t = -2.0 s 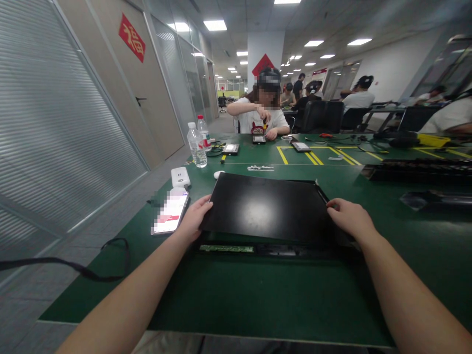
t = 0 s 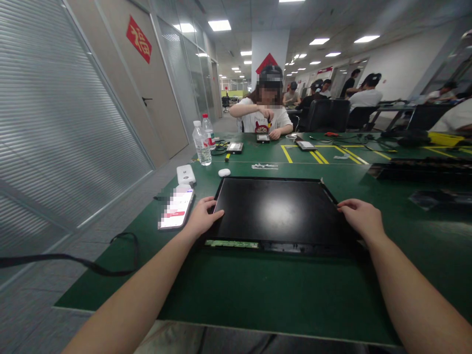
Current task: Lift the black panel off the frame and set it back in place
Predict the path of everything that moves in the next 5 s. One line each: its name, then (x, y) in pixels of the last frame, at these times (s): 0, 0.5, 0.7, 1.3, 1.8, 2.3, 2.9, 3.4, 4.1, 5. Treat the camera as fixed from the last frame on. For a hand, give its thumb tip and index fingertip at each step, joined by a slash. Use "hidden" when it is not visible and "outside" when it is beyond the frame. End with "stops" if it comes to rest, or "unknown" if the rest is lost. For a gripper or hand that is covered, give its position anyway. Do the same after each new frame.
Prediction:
left hand: (224, 211)/(221, 207) (223, 211)/(221, 206) (223, 211)/(220, 205) (222, 211)/(219, 205) (220, 208)/(220, 204) (220, 207)/(221, 205) (218, 209)/(221, 204) (218, 210)/(220, 205) (220, 211)/(219, 205) (215, 209)/(215, 206)

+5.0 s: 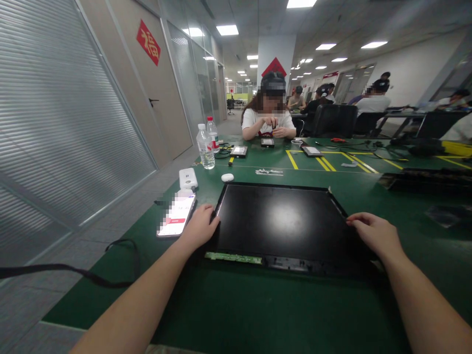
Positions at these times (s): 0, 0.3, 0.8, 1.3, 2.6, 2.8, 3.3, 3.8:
flat black panel: (278, 219) (279, 219) (278, 219) (277, 214) (276, 217) (277, 216) (273, 214) (271, 211)
left hand: (217, 216)/(217, 212) (214, 217)/(216, 214) (213, 215)/(220, 212) (219, 209)/(216, 200) (221, 208)/(222, 200) (221, 212)/(224, 199) (220, 206)/(222, 196) (221, 207)/(221, 193)
right hand: (351, 221)/(348, 223) (358, 221)/(353, 220) (354, 227)/(346, 222) (352, 227)/(345, 222) (349, 228)/(342, 223) (351, 229)/(342, 223) (345, 228)/(338, 221) (343, 223)/(339, 217)

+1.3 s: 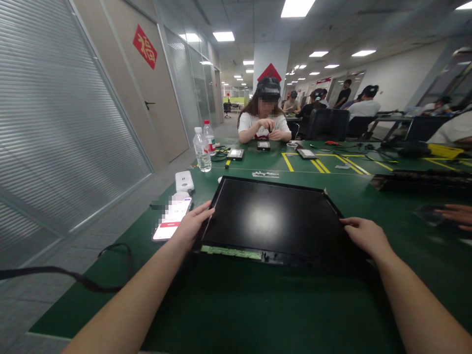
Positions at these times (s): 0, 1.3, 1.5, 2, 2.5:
right hand: (346, 228)/(339, 223) (343, 228)/(337, 224) (345, 230)/(337, 224) (339, 228)/(332, 222) (338, 224)/(333, 218)

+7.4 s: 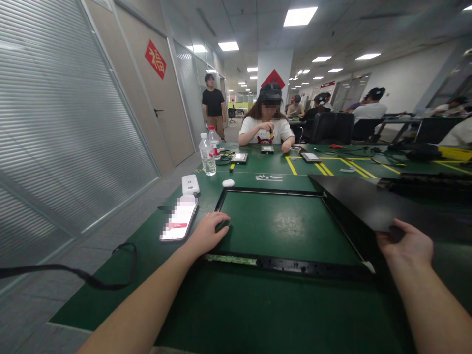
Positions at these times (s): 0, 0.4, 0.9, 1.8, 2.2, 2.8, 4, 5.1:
flat black panel: hidden (363, 193) (325, 189) (269, 208) (266, 205) (271, 212) (274, 215) (274, 217)
left hand: (228, 227)/(232, 223) (228, 225)/(232, 221) (226, 213)/(227, 207) (204, 207)/(210, 200) (207, 203)/(213, 194) (215, 207)/(218, 198) (220, 212)/(222, 202) (222, 212)/(222, 204)

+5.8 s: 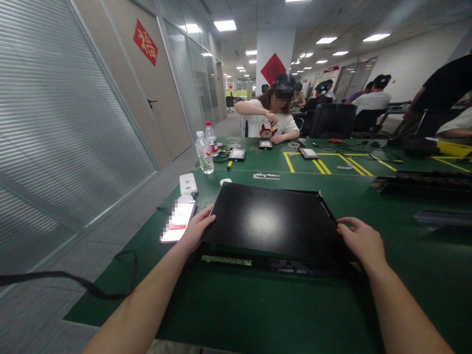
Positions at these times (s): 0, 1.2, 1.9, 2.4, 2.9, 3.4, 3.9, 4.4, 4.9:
left hand: (219, 217)/(220, 206) (220, 224)/(221, 221) (222, 225)/(218, 219) (222, 224)/(219, 220) (211, 220)/(219, 218) (209, 225)/(218, 224) (207, 225)/(216, 213) stops

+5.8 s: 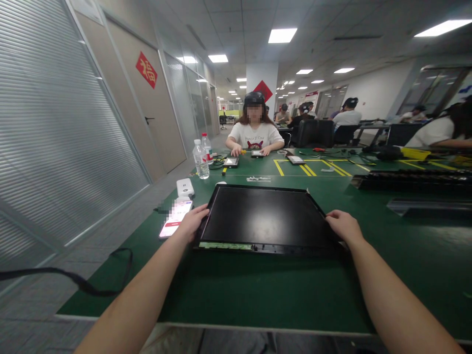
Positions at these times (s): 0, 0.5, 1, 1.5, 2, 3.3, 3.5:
flat black panel: (264, 214) (264, 215) (264, 214) (265, 213) (265, 213) (279, 202) (279, 204)
left hand: (210, 212)/(210, 205) (217, 212)/(209, 203) (216, 211)/(218, 203) (221, 212)/(219, 204) (222, 214)/(219, 205) (216, 210)/(217, 200) (216, 208)/(219, 202)
right hand: (327, 219)/(325, 220) (326, 219)/(324, 220) (326, 219)/(324, 220) (325, 219)/(325, 219) (325, 218)/(325, 219) (346, 195)/(324, 203) (343, 199)/(331, 198)

